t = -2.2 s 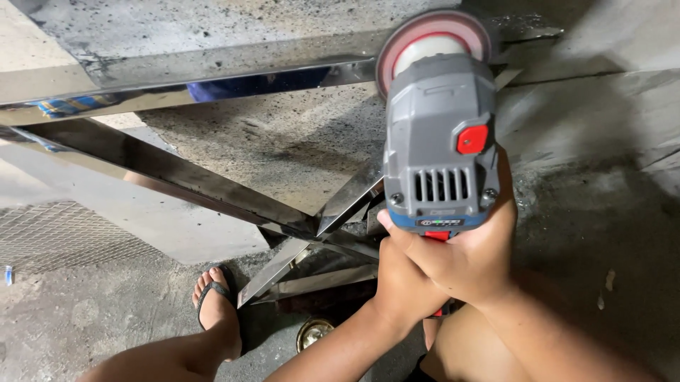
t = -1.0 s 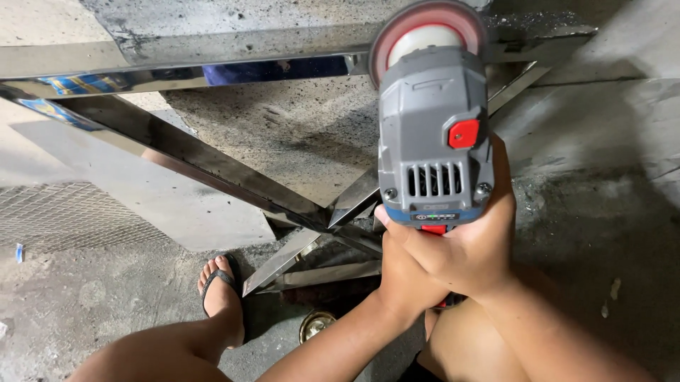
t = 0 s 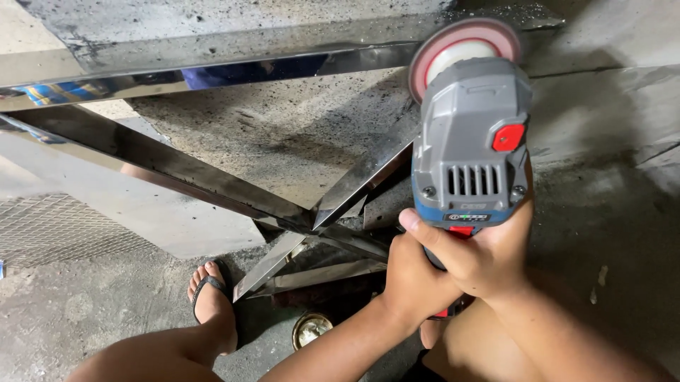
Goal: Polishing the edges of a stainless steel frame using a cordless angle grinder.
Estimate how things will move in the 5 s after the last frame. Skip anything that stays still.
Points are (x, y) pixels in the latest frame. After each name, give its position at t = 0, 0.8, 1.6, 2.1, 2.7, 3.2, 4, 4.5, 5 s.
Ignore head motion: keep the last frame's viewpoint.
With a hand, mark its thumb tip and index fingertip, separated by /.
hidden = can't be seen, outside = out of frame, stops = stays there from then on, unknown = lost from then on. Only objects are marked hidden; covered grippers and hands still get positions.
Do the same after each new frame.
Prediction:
gray and blue cordless angle grinder: (472, 155) (579, 136) (533, 138) (604, 131) (614, 131) (540, 141) (578, 136) (543, 148) (598, 136)
left hand: (469, 256)/(463, 227) (525, 253)/(486, 219) (517, 244)/(505, 211) (526, 252)/(490, 217) (535, 257)/(508, 216) (530, 249)/(524, 215) (524, 254)/(501, 212) (525, 251)/(519, 215) (529, 252)/(503, 209)
right hand: (419, 219)/(461, 158) (504, 191)/(534, 152) (483, 199)/(580, 120) (519, 181)/outside (522, 185)/outside (482, 206)/(619, 94) (500, 190)/(652, 105) (485, 208)/(612, 102) (510, 190)/(655, 108)

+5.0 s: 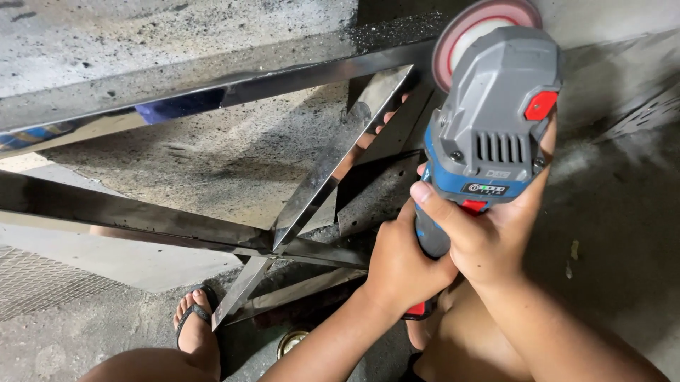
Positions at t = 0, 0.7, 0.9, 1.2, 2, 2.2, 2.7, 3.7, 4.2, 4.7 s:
gray and blue cordless angle grinder: (497, 133) (451, 146) (450, 147) (476, 136) (478, 135) (463, 143) (508, 132) (533, 130) (514, 126) (518, 117)
left hand: (459, 248)/(435, 208) (454, 245)/(443, 212) (455, 246)/(447, 212) (461, 250)/(438, 212) (462, 249)/(439, 211) (463, 247)/(450, 208) (463, 251)/(436, 215) (465, 250)/(441, 217) (467, 255)/(449, 211) (469, 257)/(450, 214)
right hand: (424, 194)/(531, 104) (399, 210)/(490, 105) (400, 212)/(488, 103) (412, 201)/(515, 102) (414, 197)/(520, 103) (407, 207)/(504, 106) (433, 196)/(497, 139) (448, 187)/(496, 139) (436, 185)/(491, 139) (440, 177)/(496, 134)

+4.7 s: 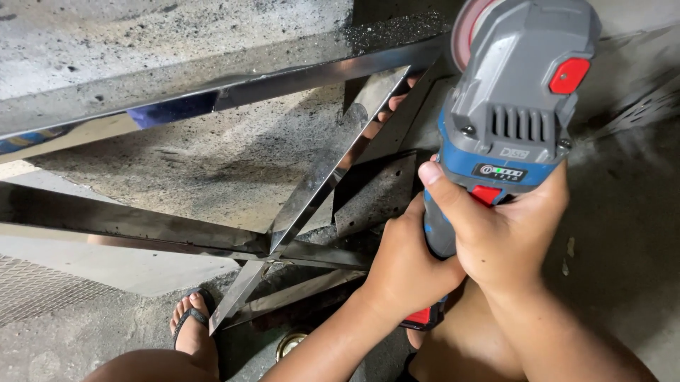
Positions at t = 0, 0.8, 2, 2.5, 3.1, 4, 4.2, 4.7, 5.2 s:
gray and blue cordless angle grinder: (513, 111) (491, 126) (452, 138) (493, 126) (448, 142) (501, 128) (485, 133) (456, 146) (494, 131)
left hand: (468, 254)/(447, 211) (462, 252)/(439, 211) (458, 246)/(448, 208) (460, 249)/(433, 208) (455, 241)/(444, 210) (458, 245)/(428, 211) (459, 245)/(432, 204) (457, 243)/(447, 213) (459, 244)/(431, 202)
right hand: (436, 175)/(491, 129) (418, 191)/(466, 143) (400, 210)/(447, 142) (422, 193)/(457, 143) (396, 211)/(437, 147) (427, 190)/(452, 142) (419, 197)/(450, 148) (405, 211)/(446, 138) (424, 192)/(459, 145)

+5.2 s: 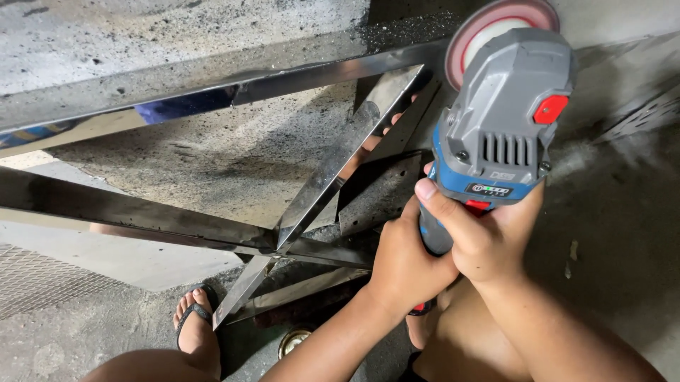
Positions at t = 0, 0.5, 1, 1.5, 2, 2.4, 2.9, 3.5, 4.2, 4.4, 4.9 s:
gray and blue cordless angle grinder: (503, 133) (462, 146) (501, 132) (464, 142) (489, 132) (510, 130) (527, 133) (513, 132) (532, 127) (522, 127) (517, 125)
left hand: (463, 244)/(436, 202) (461, 243)/(451, 211) (462, 244)/(434, 203) (460, 241)/(450, 210) (460, 243)/(437, 207) (463, 246)/(437, 204) (463, 246)/(433, 212) (462, 246)/(438, 207) (469, 250)/(442, 214) (467, 248)/(442, 212) (471, 249)/(445, 206)
right hand: (431, 192)/(468, 146) (411, 213)/(446, 152) (431, 192)/(455, 150) (407, 208)/(441, 154) (423, 196)/(457, 143) (436, 188)/(468, 144) (444, 189)/(478, 145) (436, 189)/(471, 150) (449, 185)/(496, 141) (442, 186)/(488, 145) (441, 189)/(485, 141)

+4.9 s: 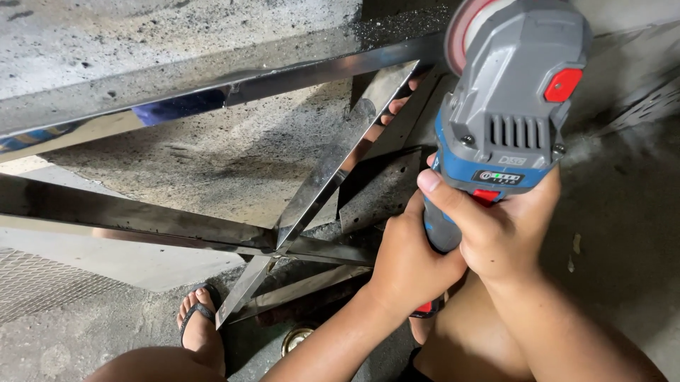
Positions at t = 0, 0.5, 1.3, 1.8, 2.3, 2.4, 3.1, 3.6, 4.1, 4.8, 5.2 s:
gray and blue cordless angle grinder: (510, 116) (493, 125) (477, 127) (500, 120) (455, 131) (445, 134) (488, 123) (474, 126) (452, 133) (490, 118) (477, 126)
left hand: (468, 242)/(442, 200) (470, 242)/(447, 202) (467, 239)/(443, 195) (462, 240)/(440, 200) (455, 233)/(444, 197) (453, 231)/(444, 198) (461, 236)/(435, 200) stops
right hand: (436, 182)/(478, 132) (427, 193)/(467, 138) (417, 196)/(482, 123) (428, 181)/(481, 128) (401, 198)/(456, 120) (397, 204)/(449, 123) (422, 188)/(458, 132) (413, 191)/(454, 135) (401, 200)/(444, 125) (423, 183)/(455, 135) (414, 190)/(447, 143)

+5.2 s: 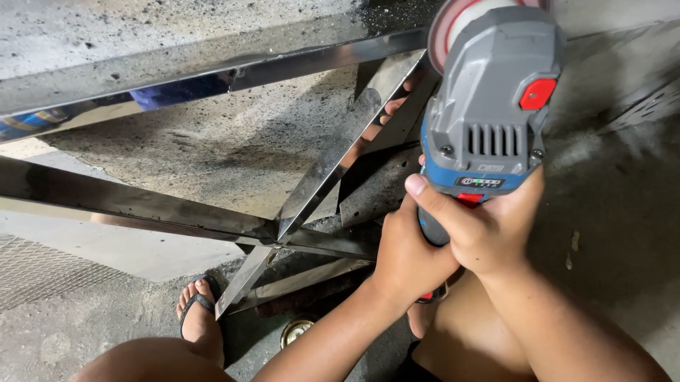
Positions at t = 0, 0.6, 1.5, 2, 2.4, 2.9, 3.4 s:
gray and blue cordless angle grinder: (490, 122) (459, 133) (502, 117) (465, 128) (469, 128) (508, 115) (474, 122)
right hand: (422, 186)/(459, 138) (407, 199)/(447, 134) (431, 179)/(464, 135) (407, 194)/(444, 144) (414, 195)/(449, 141) (436, 177)/(464, 134) (414, 191)/(449, 144)

